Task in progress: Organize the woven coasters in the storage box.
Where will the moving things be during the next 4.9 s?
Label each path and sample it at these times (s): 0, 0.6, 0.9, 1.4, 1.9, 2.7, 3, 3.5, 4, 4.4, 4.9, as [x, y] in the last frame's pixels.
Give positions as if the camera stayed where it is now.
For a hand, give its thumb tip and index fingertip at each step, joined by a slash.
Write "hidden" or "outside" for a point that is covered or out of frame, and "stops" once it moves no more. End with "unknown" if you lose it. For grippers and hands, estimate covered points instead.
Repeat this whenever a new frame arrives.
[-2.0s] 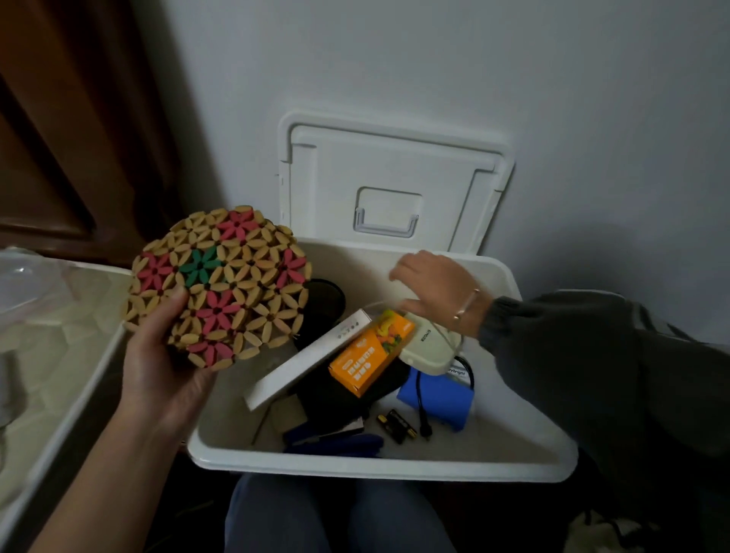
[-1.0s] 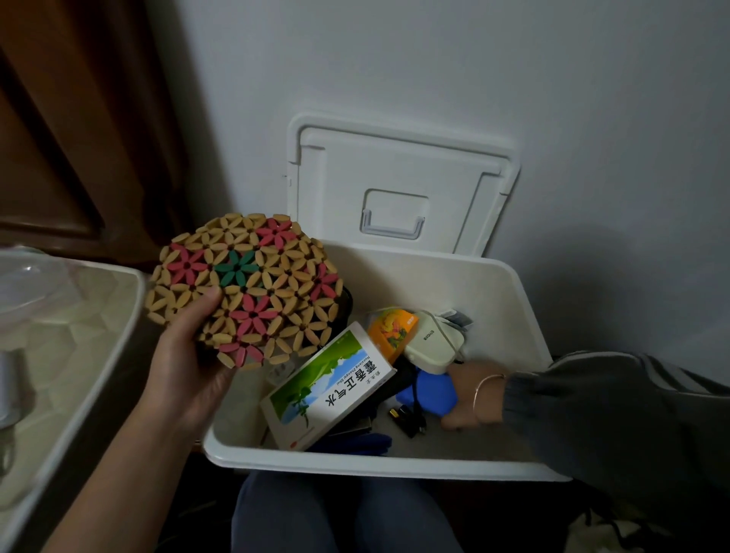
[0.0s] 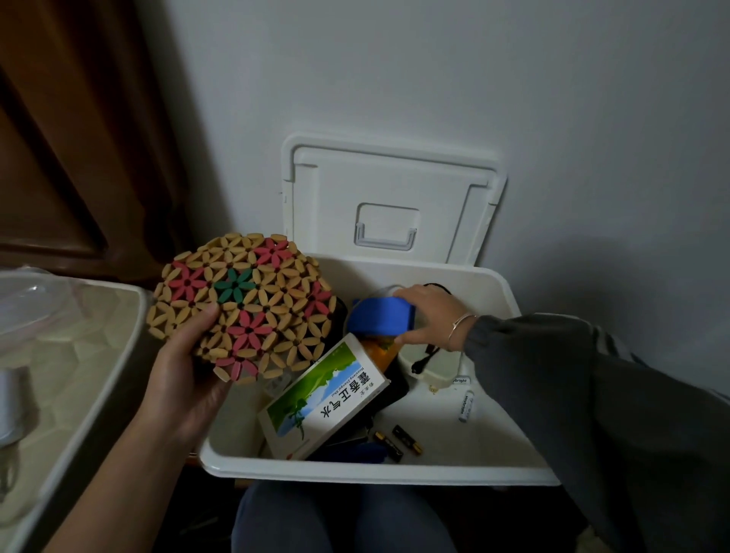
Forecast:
stack of woven flower-pattern coasters: [243, 306] [242, 305] [246, 306] [373, 326] [513, 315] [540, 308] [543, 309] [570, 302] [589, 300] [589, 308] [586, 303]
white and green medicine box: [323, 397] [323, 397] [323, 397] [323, 397] [353, 433] [387, 355] [428, 347] stops
orange carton: [382, 352] [407, 367] [405, 366] [420, 367] stops
blue plastic case: [380, 318] [373, 333] stops
cream square power bank: [431, 363] [447, 359] [445, 355] hidden hidden [459, 354] stops
left hand: [218, 311]/[228, 298] [217, 311]/[226, 298] [221, 312]/[229, 299] [348, 317]/[358, 296] [435, 308]/[416, 290] [353, 403]/[376, 400] [407, 435]/[416, 425] [409, 440]/[417, 431] [441, 329]/[464, 309] [452, 421]/[447, 412] [424, 469]/[409, 459]
right hand: [394, 339]/[393, 291] [418, 420]/[438, 419] [416, 409]/[433, 401] [445, 280]/[408, 299] [527, 303]/[514, 281] [562, 305]/[553, 288] [565, 306]/[554, 290] [594, 300]/[576, 288] [615, 297]/[591, 289] [615, 306]/[588, 297] [610, 304]/[583, 292]

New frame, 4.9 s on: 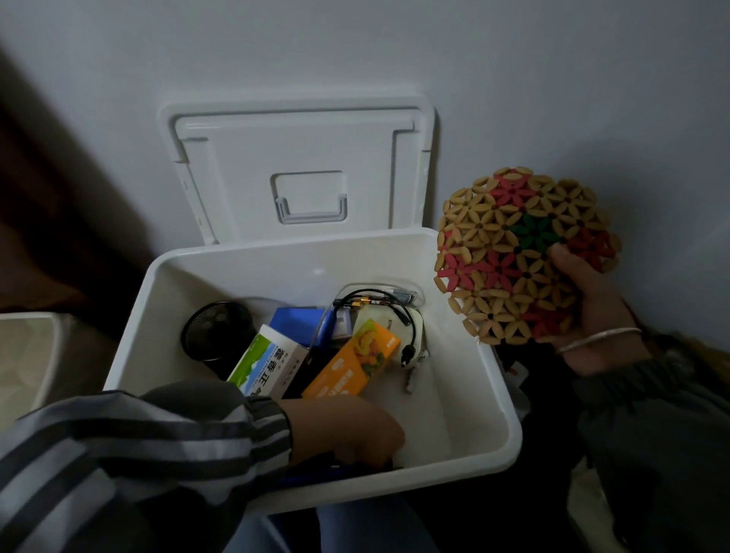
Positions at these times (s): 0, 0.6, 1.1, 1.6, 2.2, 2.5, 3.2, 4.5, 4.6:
stack of woven flower-pattern coasters: [525, 254] [536, 248] [525, 277] [508, 341] [410, 385] [412, 368] [523, 304] [313, 414] [307, 395]
white plastic storage box: [315, 371] [315, 371] [315, 371] [315, 371] [315, 371] [315, 371] [305, 371] [290, 296] [290, 296]
white and green medicine box: [265, 368] [265, 368] [265, 368] [265, 368] [210, 338] [219, 332] [203, 307] stops
orange carton: [352, 363] [352, 363] [352, 363] [318, 336] [278, 292] [276, 293] [264, 283] stops
cream square power bank: [391, 331] [391, 331] [391, 331] [385, 328] [358, 309] [346, 303] [284, 372] stops
dark blue pen: [359, 468] [375, 303] hidden hidden hidden hidden hidden hidden hidden
left hand: [379, 460]/[365, 449] [372, 310]/[368, 297] [378, 395]/[419, 381] [373, 371]/[390, 361] [330, 334]/[359, 309] [339, 311]/[363, 286] [329, 502]/[310, 492] [283, 456]/[252, 354] [276, 439]/[240, 369]
right hand: [547, 253]/[525, 241] [564, 241]/[534, 233] [542, 260]/[520, 258] [511, 316]/[501, 298] [392, 366]/[400, 344] [405, 349]/[409, 321] [562, 298]/[543, 266] [346, 408]/[341, 355] [342, 403]/[342, 346]

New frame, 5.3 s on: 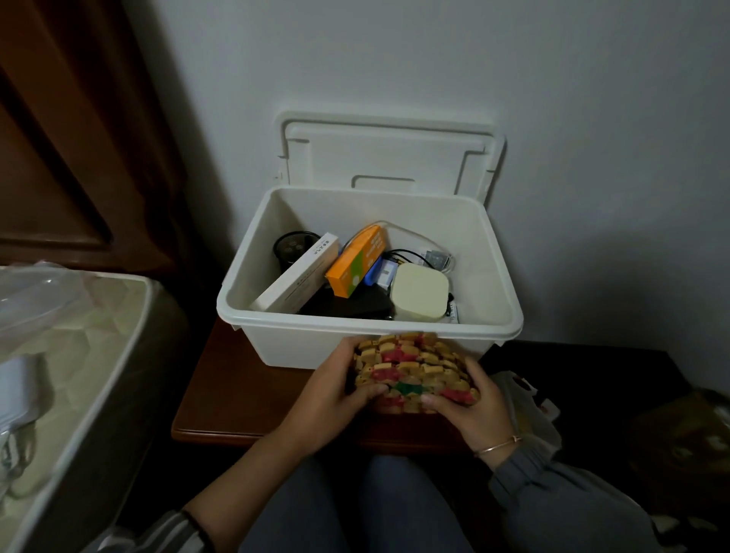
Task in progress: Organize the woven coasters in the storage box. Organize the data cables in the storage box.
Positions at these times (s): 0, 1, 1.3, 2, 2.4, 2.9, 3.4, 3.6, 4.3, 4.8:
stack of woven flower-pattern coasters: [413, 372] [399, 372] [395, 379] [393, 371] [386, 373] [391, 381] [464, 217] [501, 219] [507, 276] [535, 278]
white plastic storage box: [371, 277] [371, 277] [371, 277] [371, 277] [371, 277] [371, 277] [371, 277] [371, 277] [371, 307] [371, 326]
left hand: [386, 381]/[381, 339] [367, 348]/[365, 356] [338, 361]/[357, 356] [352, 349]/[357, 351] [371, 362]/[357, 354] [374, 405]/[351, 358] [435, 226]/[410, 218] [417, 321]/[423, 311] [428, 383]/[452, 371] [443, 408]/[454, 387]
right hand: [423, 401]/[438, 358] [397, 408]/[430, 361] [394, 405]/[419, 365] [389, 400]/[419, 354] [386, 398]/[415, 354] [398, 414]/[422, 358] [475, 214]/[470, 189] [514, 216]/[510, 198] [520, 273]/[517, 256] [548, 275]/[541, 259]

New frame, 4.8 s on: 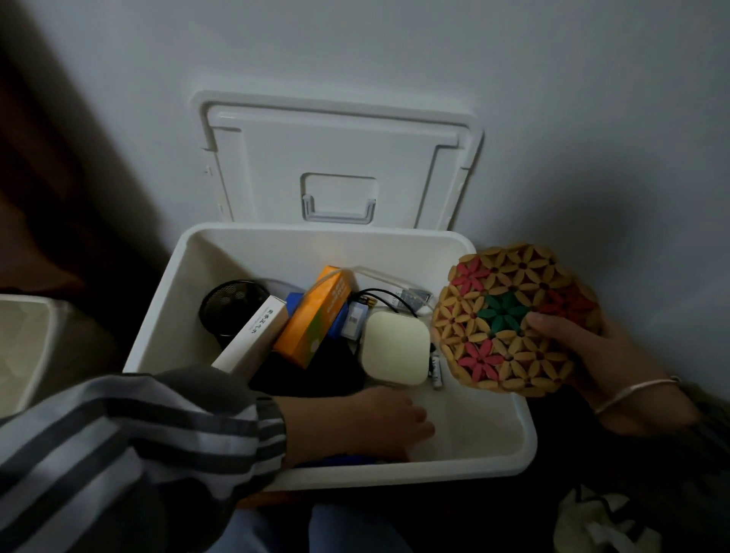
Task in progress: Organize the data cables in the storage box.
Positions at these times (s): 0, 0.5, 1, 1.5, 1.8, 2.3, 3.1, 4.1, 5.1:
stack of woven flower-pattern coasters: [514, 318] [511, 324] [494, 323] [482, 329] [478, 336] [405, 393] [373, 415] [395, 420] [385, 423]
cream square power bank: [395, 348] [395, 348] [395, 348] [395, 348] [398, 358] [379, 326] [382, 327] [387, 324] [393, 306]
white battery: hidden hidden hidden hidden hidden hidden hidden [455, 288] [472, 262]
left hand: [409, 448]/[421, 419] [371, 417]/[362, 413] [401, 451]/[383, 454] [404, 433]/[376, 402] [397, 385]/[405, 325] [380, 358]/[380, 318] [363, 336]/[370, 310] [413, 382]/[415, 351] [392, 303]/[377, 296]
right hand: [530, 321]/[520, 291] [526, 331]/[518, 294] [518, 332]/[509, 297] [515, 335]/[505, 301] [510, 341]/[505, 306] [426, 389]/[436, 353] [405, 430]/[435, 382] [469, 285]/[476, 282] [464, 262]/[474, 267]

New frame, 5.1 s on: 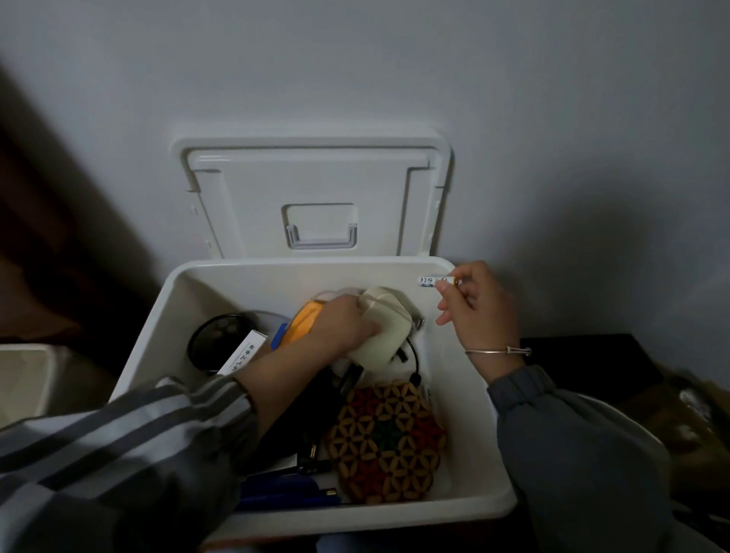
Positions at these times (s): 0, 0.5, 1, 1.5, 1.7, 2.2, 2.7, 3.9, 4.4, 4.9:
cream square power bank: [379, 327] [359, 432] [402, 441] stops
light grey data cable: [336, 292] [336, 292] [336, 292] [304, 287] [326, 273] [290, 188] outside outside outside hidden
white battery: [438, 280] [436, 282] [437, 282] [440, 282] [434, 286] [390, 415] [382, 401] hidden hidden hidden
left hand: [378, 325]/[364, 318] [367, 408]/[356, 412] [390, 352]/[397, 332] [340, 306]/[342, 305] [321, 263]/[317, 285] [288, 173]/[301, 206] outside/[273, 22] outside [317, 130]/[311, 106] unknown
right hand: [441, 279]/[449, 283] [441, 281]/[451, 283] [440, 280]/[451, 283] [443, 281]/[455, 283] [435, 285]/[447, 284] [391, 405]/[394, 401] [377, 386]/[392, 372] [378, 31]/[336, 50] outside [317, 85]/[284, 76]

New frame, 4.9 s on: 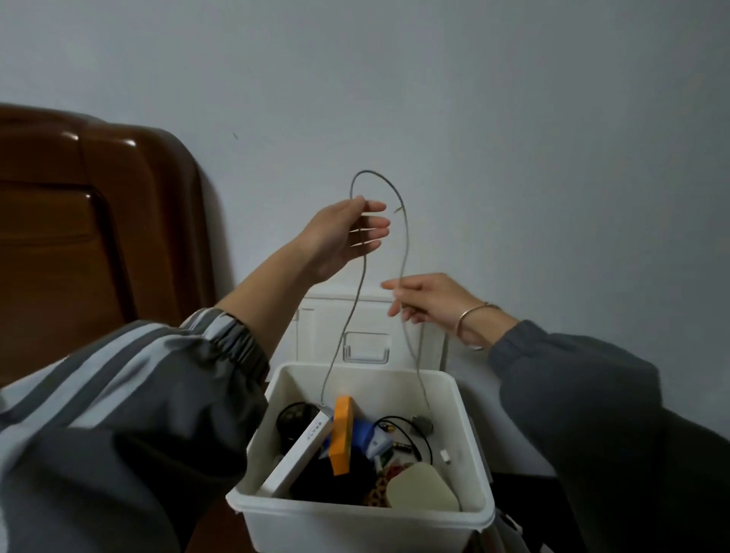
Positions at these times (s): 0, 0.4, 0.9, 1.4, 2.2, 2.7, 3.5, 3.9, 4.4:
light grey data cable: [372, 194] [385, 252] [433, 301] [390, 345] [347, 293] [376, 314] [396, 360] [395, 348] [346, 372]
left hand: [359, 199]/[381, 211] [345, 195]/[353, 208] [341, 346]/[346, 362] [241, 390]/[259, 397] [253, 266]/[271, 262] [341, 342]/[347, 352] [359, 356]/[363, 351] [359, 357]/[365, 376] [344, 363]/[333, 383]
right hand: [397, 291]/[384, 286] [371, 272]/[361, 285] [475, 276]/[460, 280] [506, 295]/[507, 291] [363, 311]/[364, 331] [412, 281]/[398, 292] [406, 286]/[416, 303] [426, 314]/[429, 326] [340, 383]/[346, 379]

